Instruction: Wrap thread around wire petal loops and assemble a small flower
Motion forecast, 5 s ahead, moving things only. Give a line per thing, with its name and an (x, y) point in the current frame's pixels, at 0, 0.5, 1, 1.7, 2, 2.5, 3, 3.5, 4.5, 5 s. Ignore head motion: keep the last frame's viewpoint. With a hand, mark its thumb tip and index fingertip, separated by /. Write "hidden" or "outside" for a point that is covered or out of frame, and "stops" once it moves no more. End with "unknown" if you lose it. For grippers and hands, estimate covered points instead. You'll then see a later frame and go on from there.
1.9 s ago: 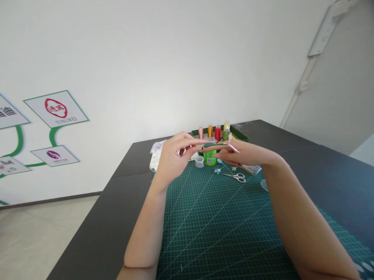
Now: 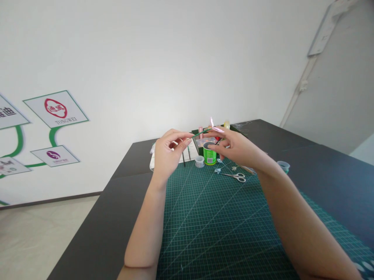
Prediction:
green wire stem with pink petals: (207, 130) (206, 130) (206, 131) (209, 138) (213, 143) (220, 153) (226, 163) (229, 166) (225, 151) (210, 136)
left hand: (190, 139)/(194, 138) (191, 139)/(195, 138) (190, 138)/(195, 137) (193, 143)/(199, 144) (195, 147)/(200, 151) (197, 149)/(201, 153) (204, 158)/(210, 163) (209, 162)/(214, 167) (206, 151)/(207, 153) (191, 141)/(194, 143)
right hand: (208, 147)/(202, 133) (198, 145)/(190, 144) (201, 144)/(187, 144) (204, 153)/(192, 158) (207, 153)/(192, 154) (212, 150)/(198, 150) (221, 140)/(209, 142) (221, 135)/(210, 136) (208, 141)/(203, 145) (203, 149)/(198, 151)

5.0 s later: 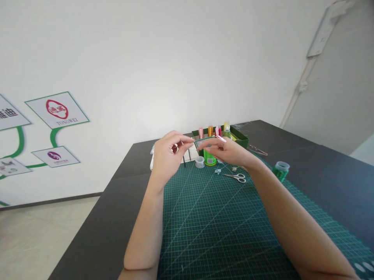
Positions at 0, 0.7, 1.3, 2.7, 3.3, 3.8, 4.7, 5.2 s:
green wire stem with pink petals: (210, 138) (205, 135) (212, 145) (219, 161) (226, 157) (223, 148) (230, 144) (215, 154)
left hand: (192, 142)/(194, 144) (188, 141)/(192, 142) (196, 146)/(202, 149) (201, 154)/(205, 159) (206, 152)/(210, 156) (203, 148)/(207, 150) (210, 148)/(213, 150) (207, 165)/(204, 162)
right hand: (204, 150)/(198, 152) (205, 162)/(196, 166) (209, 161)/(197, 166) (222, 149)/(206, 146) (219, 151)/(204, 148) (215, 153)/(201, 152) (222, 155)/(211, 158) (213, 165)/(205, 167)

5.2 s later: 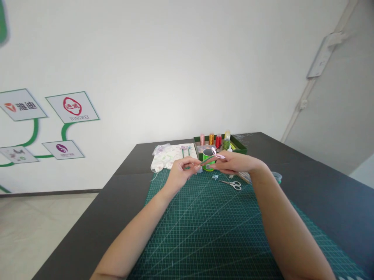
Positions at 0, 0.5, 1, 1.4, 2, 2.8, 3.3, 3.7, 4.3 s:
green wire stem with pink petals: (212, 158) (204, 171) (197, 181) (189, 175) (181, 174) (190, 178) (205, 202) (212, 216) (214, 189)
left hand: (204, 167)/(202, 165) (189, 183)/(189, 183) (193, 189)/(193, 189) (187, 186)/(187, 184) (180, 184)/(180, 181) (191, 195)/(189, 187) (206, 224)/(201, 208) (212, 242)/(205, 220) (214, 211)/(208, 199)
right hand: (209, 168)/(202, 170) (193, 191)/(186, 190) (201, 198)/(194, 196) (209, 188)/(204, 189) (217, 187)/(209, 186) (230, 188)/(221, 181) (237, 210)/(223, 202) (239, 235)/(223, 224) (217, 206)/(207, 195)

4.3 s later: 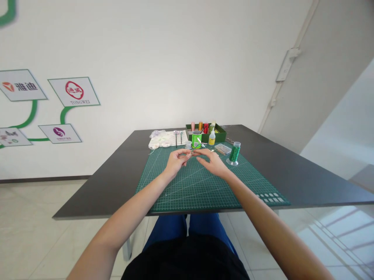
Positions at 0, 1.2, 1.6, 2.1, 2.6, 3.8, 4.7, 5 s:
green wire stem with pink petals: (196, 145) (193, 153) (195, 158) (191, 157) (194, 159) (198, 162) (184, 147) (186, 149)
left hand: (194, 155)/(192, 154) (184, 157)/(186, 157) (186, 162)/(189, 163) (180, 161)/(186, 160) (184, 161)/(187, 163) (188, 164)/(190, 165) (178, 153)/(180, 151) (180, 154)/(182, 153)
right hand: (197, 158)/(192, 153) (193, 158)/(190, 163) (193, 160)/(190, 167) (196, 166)/(191, 170) (199, 153)/(194, 159) (194, 150)/(190, 153) (190, 165)/(187, 169) (192, 163)/(188, 167)

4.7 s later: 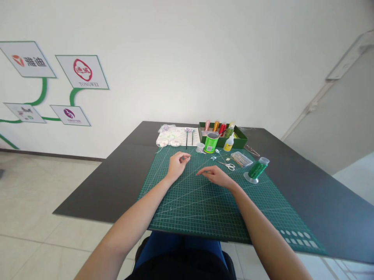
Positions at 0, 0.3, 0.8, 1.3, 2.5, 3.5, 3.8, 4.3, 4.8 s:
green wire stem with pink petals: (196, 152) (198, 154) (208, 166) (213, 174) (214, 166) (208, 157) stops
left hand: (189, 158)/(191, 156) (190, 159)/(192, 159) (195, 166)/(199, 167) (200, 172)/(204, 174) (202, 166)/(206, 165) (197, 161)/(202, 161) stops
right hand: (201, 174)/(197, 177) (205, 175)/(199, 176) (212, 169)/(202, 166) (216, 164)/(207, 159) (205, 171)/(199, 168) stops

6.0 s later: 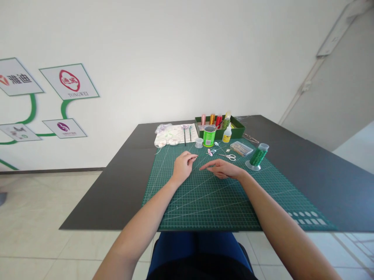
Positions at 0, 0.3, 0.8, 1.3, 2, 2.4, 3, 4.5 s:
green wire stem with pink petals: (206, 153) (206, 156) (210, 166) (214, 171) (216, 172) stops
left hand: (194, 157)/(199, 157) (194, 159)/(198, 159) (197, 166)/(202, 168) (200, 168)/(204, 171) stops
right hand: (206, 169)/(199, 170) (208, 173)/(202, 176) (212, 168)/(202, 167) (215, 163)/(205, 160) (213, 164)/(205, 162) stops

